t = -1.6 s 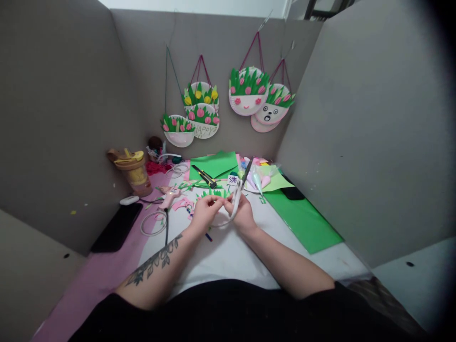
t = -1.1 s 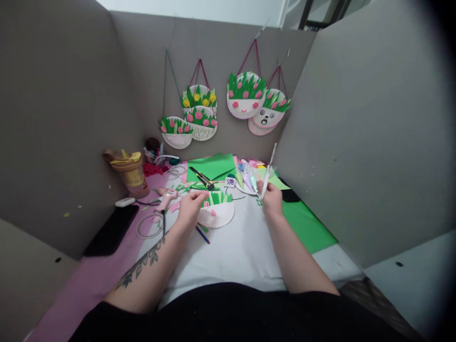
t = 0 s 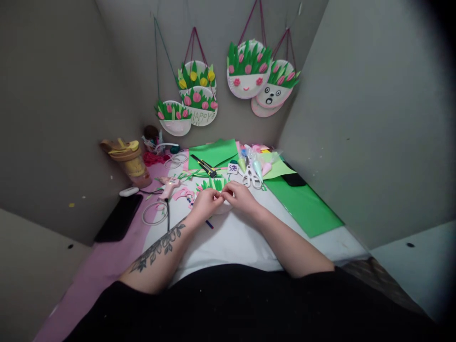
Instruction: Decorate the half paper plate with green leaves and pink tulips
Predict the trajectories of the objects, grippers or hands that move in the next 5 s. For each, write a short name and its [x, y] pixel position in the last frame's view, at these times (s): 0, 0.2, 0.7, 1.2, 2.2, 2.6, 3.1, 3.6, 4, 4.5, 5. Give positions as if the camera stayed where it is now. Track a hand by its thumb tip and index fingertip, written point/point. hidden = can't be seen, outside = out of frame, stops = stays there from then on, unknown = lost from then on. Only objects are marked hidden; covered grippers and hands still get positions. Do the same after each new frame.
thin white tape roll: [155, 213] [155, 213] [155, 213] [155, 213] [193, 195] [214, 186] [223, 189] [225, 191] [227, 191] stops
left hand: [223, 197]/[221, 202] [223, 198]/[221, 202] [192, 196]/[193, 198] [161, 191]/[160, 192] unknown
right hand: [223, 194]/[223, 197] [226, 192]/[224, 195] [224, 193]/[222, 195] [232, 185]/[227, 184] [234, 188]/[230, 188] [228, 189]/[227, 179] [235, 187]/[232, 185] [233, 189]/[231, 186] [235, 189]/[232, 189] [236, 190]/[230, 188] [242, 188]/[236, 182]

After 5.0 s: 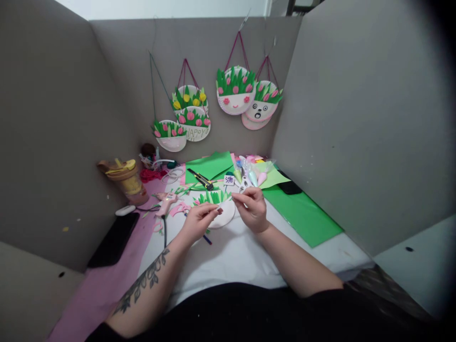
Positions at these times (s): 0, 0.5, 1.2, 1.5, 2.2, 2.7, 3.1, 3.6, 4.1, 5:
thin white tape roll: [224, 202] [221, 205] [210, 201] [213, 204] [208, 200] [208, 201] [208, 204] [207, 205] [206, 206] [200, 205]
left hand: [219, 210]/[222, 214] [215, 208]/[218, 215] [218, 210]/[217, 204] [218, 211]/[222, 203] [216, 211]/[219, 206] [217, 210]/[219, 206] [217, 210]/[219, 211] [215, 210]/[217, 212] [215, 211]/[217, 213] [206, 205]/[208, 209]
right hand: [237, 200]/[231, 195] [232, 204]/[227, 205] [221, 206]/[228, 199] [221, 204]/[226, 200] [223, 204]/[225, 203] [224, 202]/[224, 203] [223, 205]/[223, 209] [225, 205]/[221, 201] [223, 208]/[221, 211] [228, 209]/[227, 213]

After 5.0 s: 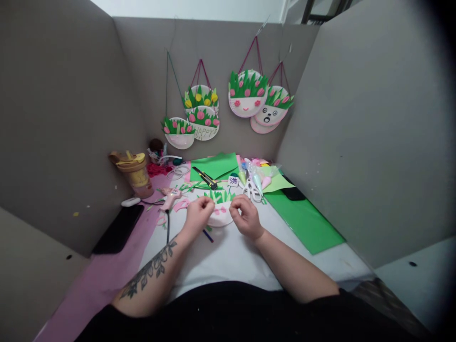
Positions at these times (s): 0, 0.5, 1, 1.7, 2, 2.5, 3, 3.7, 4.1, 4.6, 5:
thin white tape roll: [207, 201] [183, 205] [165, 209] stops
left hand: [212, 203]/[213, 207] [180, 197]/[172, 199] [194, 201]/[187, 204] [196, 202]/[191, 206] [199, 202]/[195, 205] [220, 211]/[218, 215] [215, 209]/[212, 214] [223, 205]/[220, 214] [220, 204]/[217, 211] [218, 207]/[218, 212] [218, 208]/[219, 213]
right hand: [233, 209]/[232, 211] [228, 208]/[225, 203] [227, 210]/[221, 204] [226, 210]/[220, 203] [225, 208]/[225, 198] [221, 209]/[224, 197] [230, 206]/[226, 201] [224, 205]/[226, 207] [223, 203]/[227, 199] [222, 206]/[224, 208] [222, 206]/[223, 208]

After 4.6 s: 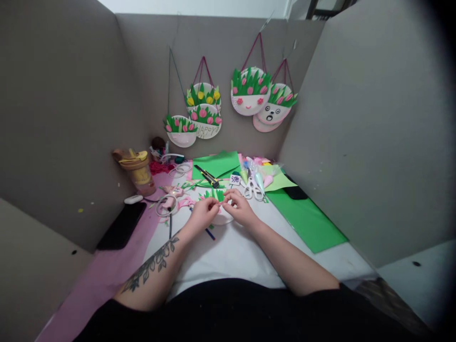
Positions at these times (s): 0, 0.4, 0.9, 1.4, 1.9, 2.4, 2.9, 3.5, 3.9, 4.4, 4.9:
pink paper tulip: [221, 204] [221, 205] [222, 204] [221, 204] [221, 204] [220, 204] [221, 204] [225, 203] [226, 206] [226, 204] [231, 202]
right hand: [223, 204]/[225, 206] [223, 204]/[225, 206] [225, 203]/[224, 206] [223, 203]/[225, 207] [226, 202]/[224, 205] [223, 204]/[220, 205] [225, 203]/[222, 206] [229, 202]/[227, 200] [228, 203]/[229, 206] [228, 200]/[229, 202] [231, 198]/[232, 202]

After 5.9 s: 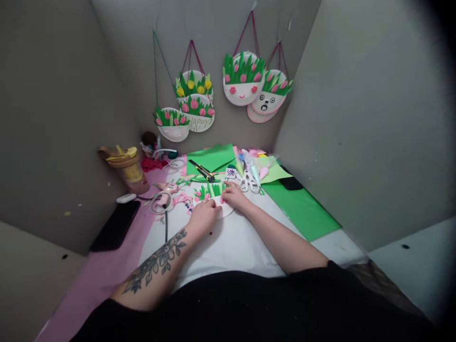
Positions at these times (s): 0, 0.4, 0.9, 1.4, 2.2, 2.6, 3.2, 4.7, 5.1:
left hand: [216, 213]/[219, 213] [216, 213]/[219, 213] [219, 213]/[225, 205] [219, 213]/[224, 204] [216, 212]/[221, 204] [217, 212]/[220, 207] [214, 202]/[217, 202] [218, 199]/[218, 202] [218, 195]/[216, 199]
right hand: [224, 198]/[222, 201] [223, 198]/[222, 200] [223, 197]/[221, 199] [224, 196]/[222, 200] [224, 197]/[222, 200] [224, 196]/[223, 198] [226, 199]/[222, 186] stops

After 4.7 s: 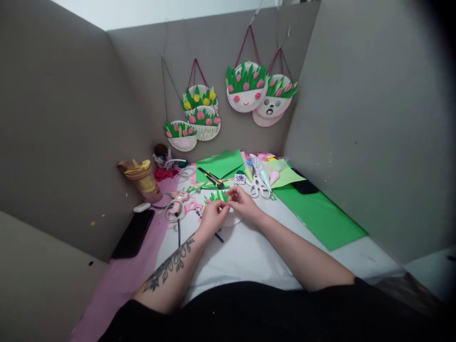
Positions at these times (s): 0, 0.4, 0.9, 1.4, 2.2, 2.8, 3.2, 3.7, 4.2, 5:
left hand: [228, 206]/[228, 209] [227, 202]/[226, 206] [227, 199]/[224, 201] [230, 201]/[229, 202] [232, 204]/[232, 204] [231, 202]/[232, 205] [229, 201]/[229, 206] [227, 201]/[227, 203] [227, 202]/[227, 204] [231, 206]/[232, 210]

